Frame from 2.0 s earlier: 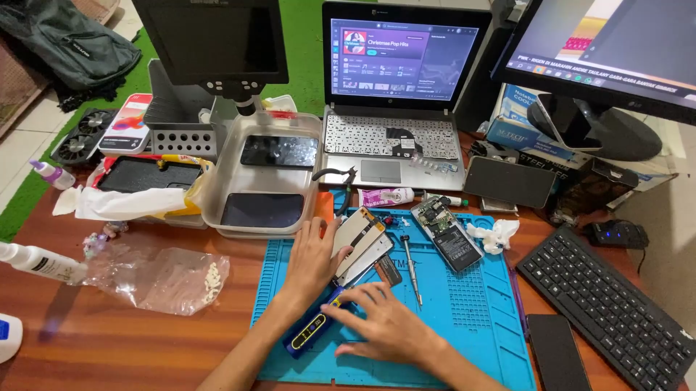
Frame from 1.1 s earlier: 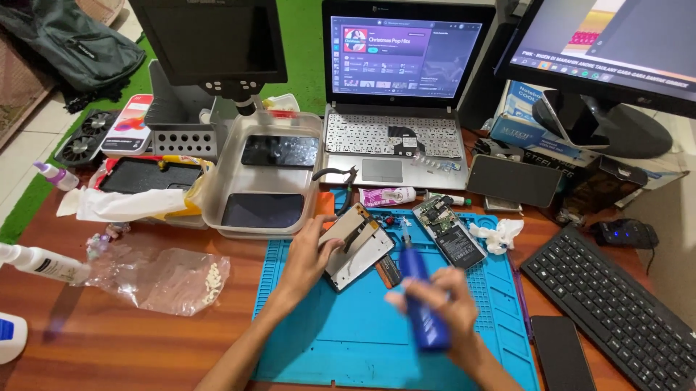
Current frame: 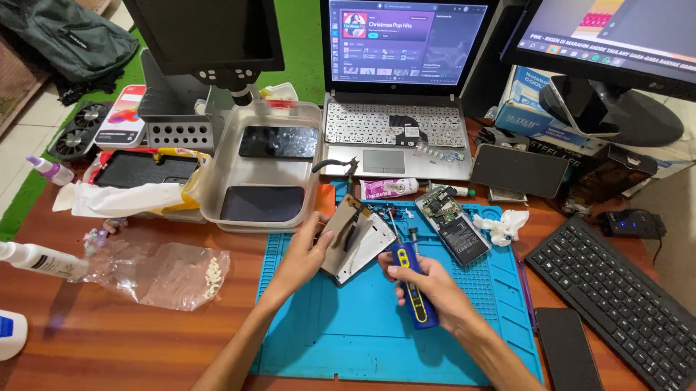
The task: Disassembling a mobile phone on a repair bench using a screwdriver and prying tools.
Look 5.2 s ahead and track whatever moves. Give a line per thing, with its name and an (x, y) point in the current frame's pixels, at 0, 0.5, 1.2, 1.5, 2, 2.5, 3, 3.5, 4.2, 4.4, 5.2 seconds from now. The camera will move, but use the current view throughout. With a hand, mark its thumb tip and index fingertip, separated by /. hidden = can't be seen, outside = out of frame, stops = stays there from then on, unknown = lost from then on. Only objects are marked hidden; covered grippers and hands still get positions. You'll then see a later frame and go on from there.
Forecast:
blue electric rotary tool: (414, 285) (424, 288) (424, 280) (423, 284) (440, 272) (424, 279) (445, 259) (438, 241) (392, 274) stops
phone midframe with silver plate: (363, 251) (367, 273) (370, 276) (378, 281) (395, 266) (380, 276) (347, 249) (352, 230) (358, 253) stops
phone display panel with flex cable: (345, 234) (349, 242) (347, 243) (350, 252) (353, 259) (363, 254) stops
left hand: (333, 231)/(333, 234) (340, 237)/(342, 237) (342, 245)/(337, 237) (352, 254)/(342, 243) (343, 241)/(341, 245) (385, 272)/(389, 240) (356, 243)/(351, 227) (344, 199)/(381, 218) (384, 248)/(380, 235) (382, 246)/(374, 226) (398, 244)/(368, 220)
right hand: (389, 269)/(378, 259) (416, 238)/(379, 260) (394, 271)/(414, 253) (392, 276)/(408, 255) (411, 257)/(423, 248) (397, 264)/(403, 256) (418, 249)/(427, 245) (417, 247)/(421, 232) (379, 265)/(381, 245) (408, 246)/(414, 224) (420, 260)/(426, 226)

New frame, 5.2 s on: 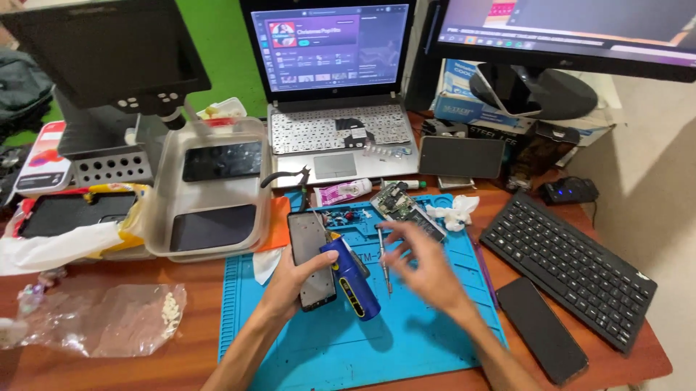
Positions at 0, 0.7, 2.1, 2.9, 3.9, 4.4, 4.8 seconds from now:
blue electric rotary tool: (350, 278) (389, 268) (391, 258) stops
phone midframe with silver plate: (311, 260) (288, 252) (292, 258) stops
left hand: (348, 249)/(322, 228) (271, 210)/(317, 242) (293, 221)/(316, 245) (297, 220)/(317, 239) (290, 222)/(311, 245) (298, 227)/(315, 242) (295, 221)/(314, 235)
right hand: (376, 260)/(378, 225) (374, 252)/(369, 258) (379, 266)/(382, 256) (377, 265)/(382, 259) (378, 268)/(383, 257) (382, 263)/(388, 251) (381, 260)/(384, 250)

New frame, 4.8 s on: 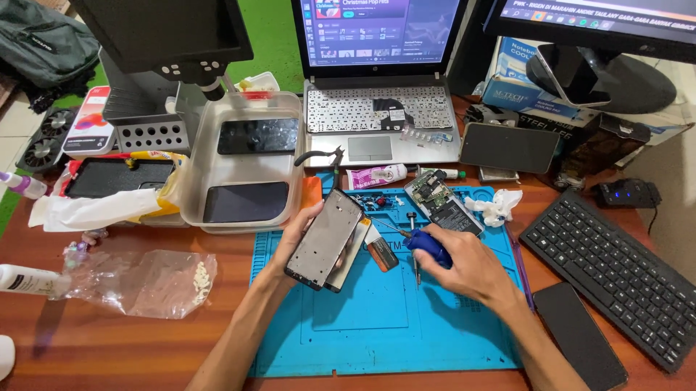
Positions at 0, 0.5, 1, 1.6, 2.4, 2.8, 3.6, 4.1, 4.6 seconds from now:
blue electric rotary tool: (430, 249) (426, 251) (421, 245) (355, 214) (424, 249) (428, 254) (428, 254) (426, 256) (422, 258)
phone midframe with silver plate: (324, 238) (323, 238) (321, 238) (253, 242) (322, 244) (325, 247) (325, 246) stops
left hand: (331, 202)/(347, 219) (327, 200)/(343, 214) (321, 193)/(339, 220) (232, 205)/(264, 213) (318, 206)/(344, 225) (324, 209)/(346, 226) (319, 205)/(357, 236) (313, 206)/(353, 231) (316, 204)/(350, 228)
right hand: (415, 250)/(417, 240) (418, 248)/(415, 247) (408, 248)/(410, 239) (347, 226)/(347, 207) (409, 255)/(412, 239) (414, 261)/(417, 243) (412, 262)/(416, 241) stops

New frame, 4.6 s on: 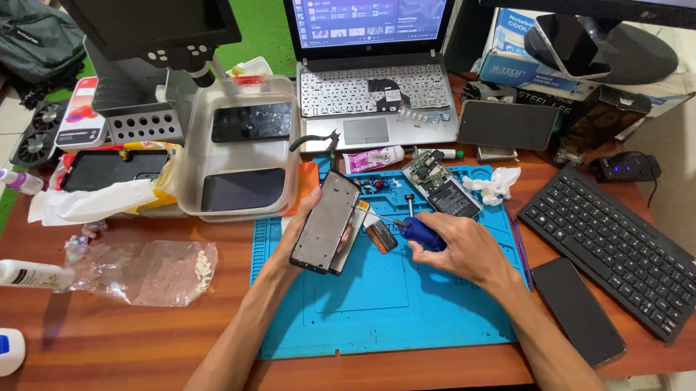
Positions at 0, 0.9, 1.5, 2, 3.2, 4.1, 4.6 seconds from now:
blue electric rotary tool: (423, 235) (422, 236) (424, 233) (422, 236) (421, 239) (416, 250) (378, 263)
phone midframe with silver plate: (325, 220) (325, 220) (327, 221) (326, 221) (325, 222) (334, 228) (349, 248)
left hand: (316, 184)/(351, 208) (323, 182)/(346, 202) (330, 182)/(346, 199) (327, 181)/(348, 199) (322, 182)/(346, 206) (344, 199)/(362, 197) (380, 243)/(376, 210)
right hand: (410, 243)/(414, 223) (408, 244)/(413, 225) (411, 243)/(416, 222) (411, 246)/(415, 224) (409, 249)/(410, 227) (407, 225)/(410, 223) (381, 229)/(386, 225)

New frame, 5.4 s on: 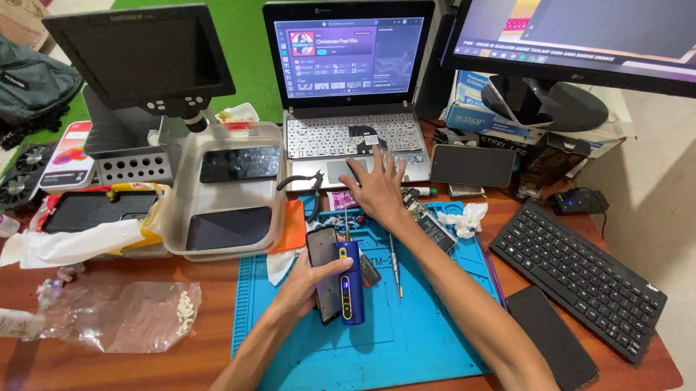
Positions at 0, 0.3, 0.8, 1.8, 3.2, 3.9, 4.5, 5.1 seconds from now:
blue electric rotary tool: (350, 282) (349, 282) (349, 281) (347, 275) (344, 268) (343, 266) (384, 268) (398, 263)
phone midframe with silver plate: (325, 274) (325, 274) (323, 271) (321, 269) (317, 264) (315, 263) (324, 266) (308, 260)
left hand: (352, 263)/(344, 239) (353, 261)/(344, 238) (351, 260)/(342, 235) (347, 255)/(337, 232) (344, 248)/(329, 225) (340, 245)/(328, 224) (309, 231)/(346, 229) (286, 219)/(333, 234)
right hand: (341, 175)/(349, 162) (341, 180)/(355, 169) (343, 179)/(356, 168) (343, 201)/(350, 178) (340, 186)/(358, 176) (342, 189)/(354, 182) (375, 279)/(375, 247) (387, 269)/(385, 259)

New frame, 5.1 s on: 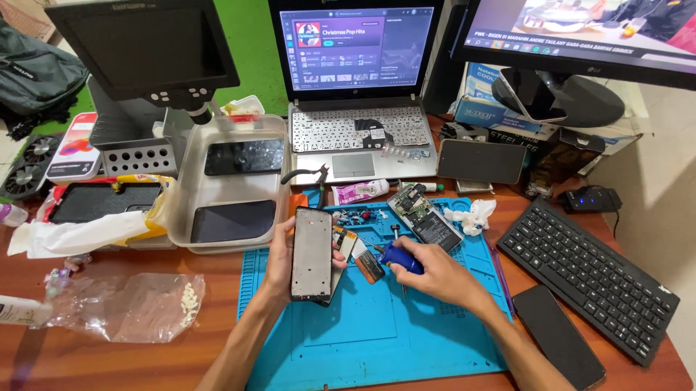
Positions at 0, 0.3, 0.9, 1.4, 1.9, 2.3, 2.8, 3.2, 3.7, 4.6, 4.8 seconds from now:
left hand: (290, 213)/(337, 229) (304, 215)/(341, 234) (307, 217)/(339, 233) (306, 216)/(338, 232) (305, 216)/(336, 231) (308, 217)/(337, 230) (305, 218)/(336, 226) (301, 216)/(333, 225) stops
right hand: (392, 266)/(389, 255) (392, 267)/(392, 252) (389, 273)/(388, 255) (390, 275)/(387, 260) stops

